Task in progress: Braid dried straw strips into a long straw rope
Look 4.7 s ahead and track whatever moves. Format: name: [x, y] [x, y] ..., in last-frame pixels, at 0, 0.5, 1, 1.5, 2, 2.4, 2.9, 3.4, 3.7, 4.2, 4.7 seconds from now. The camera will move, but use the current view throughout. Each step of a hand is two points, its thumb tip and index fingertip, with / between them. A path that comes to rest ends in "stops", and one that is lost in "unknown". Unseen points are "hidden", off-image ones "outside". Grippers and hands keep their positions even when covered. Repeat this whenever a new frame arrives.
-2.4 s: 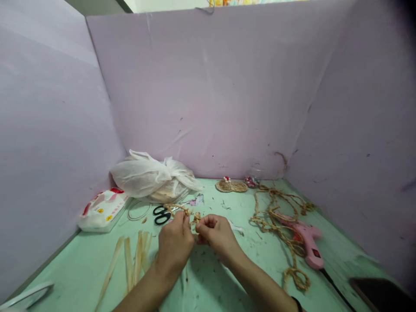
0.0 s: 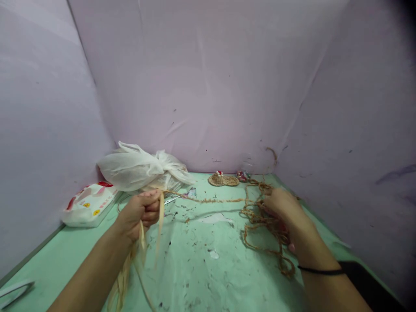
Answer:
braided straw rope: [170, 194] [178, 194] [203, 207] [198, 209] [185, 214] [193, 224] [196, 234] [212, 213] [216, 205] [215, 200] [216, 198]
left hand: [159, 193]/[149, 197] [163, 194]/[166, 195] [192, 242]/[206, 230] [181, 219]/[184, 220] [181, 212]/[180, 211] [184, 215]/[183, 217] [189, 224]/[188, 222] [205, 217]/[206, 216] [211, 212]/[213, 216] [213, 198]/[211, 202] [211, 204]/[210, 206]
right hand: [268, 199]/[262, 196] [203, 209]/[199, 211] [205, 195]/[201, 213] [210, 199]/[209, 201] [187, 224]/[190, 225] [193, 221]/[199, 226] [203, 237]/[203, 241] [216, 210]/[212, 208] [220, 200]/[219, 195] [217, 192]/[215, 194] [220, 198]/[219, 201]

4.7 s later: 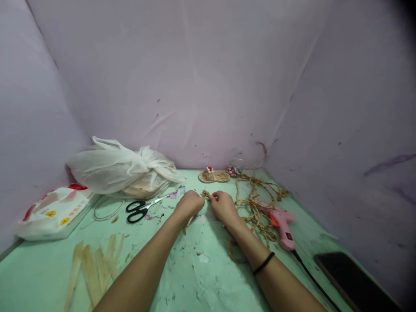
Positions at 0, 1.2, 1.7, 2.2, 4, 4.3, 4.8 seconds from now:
braided straw rope: [205, 196] [205, 199] [205, 197] [206, 198] [207, 202] [207, 203] [209, 208]
left hand: [200, 202]/[200, 204] [201, 201]/[200, 206] [202, 211]/[202, 210] [201, 212]/[200, 210] [204, 212]/[206, 214] [205, 211]/[206, 214] [204, 205]/[200, 198]
right hand: [210, 195]/[210, 198] [212, 216]/[208, 198] [218, 207]/[212, 199] [223, 209]/[216, 203] [207, 206]/[208, 211] [208, 206]/[210, 213] [208, 209]/[210, 212]

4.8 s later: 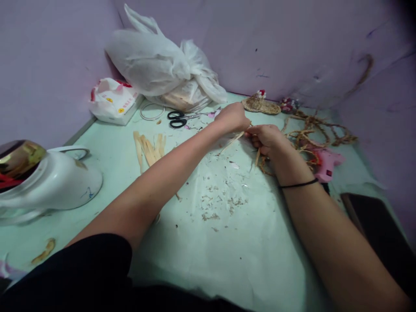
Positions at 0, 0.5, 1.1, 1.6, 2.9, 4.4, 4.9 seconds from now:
braided straw rope: [249, 130] [257, 134] [248, 123] [249, 119] [256, 117] [247, 123] [246, 126]
left hand: [245, 125]/[240, 120] [252, 124]/[245, 126] [246, 132]/[246, 131] [244, 130]/[242, 128] [252, 136]/[253, 134] [243, 129]/[241, 128] [240, 132]/[238, 134]

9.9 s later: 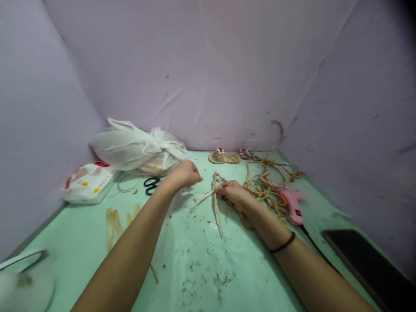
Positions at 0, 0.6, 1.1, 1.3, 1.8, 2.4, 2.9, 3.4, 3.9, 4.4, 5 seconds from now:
bunch of dried straw strips: [118, 225] [118, 225] [118, 225] [118, 225] [120, 228] [131, 185] [123, 204] [125, 201] [131, 197] stops
left hand: [199, 179]/[198, 181] [144, 153]/[142, 158] [165, 171]/[157, 170] [156, 210]/[136, 215] [126, 222]/[135, 213] [155, 151]/[155, 151] [142, 197]/[131, 202] [138, 198]/[140, 199] [144, 197]/[146, 198] [203, 194]/[203, 196] [205, 193]/[204, 198]

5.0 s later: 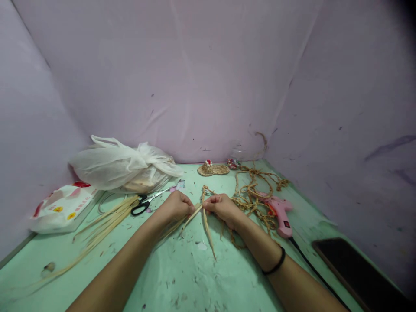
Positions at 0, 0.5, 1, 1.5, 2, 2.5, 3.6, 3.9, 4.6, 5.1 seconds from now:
single straw strip: [174, 227] [175, 226] [185, 224] [187, 239] [190, 234] [183, 223] [189, 233] [191, 234] [204, 232] [198, 238]
left hand: [193, 211]/[191, 216] [192, 212]/[193, 217] [197, 211]/[191, 217] [199, 209]/[196, 217] [202, 209]/[198, 208] [206, 208]/[195, 211] [202, 202]/[193, 212] [205, 209]/[200, 214] [198, 207]/[193, 214] [198, 208]/[198, 213]

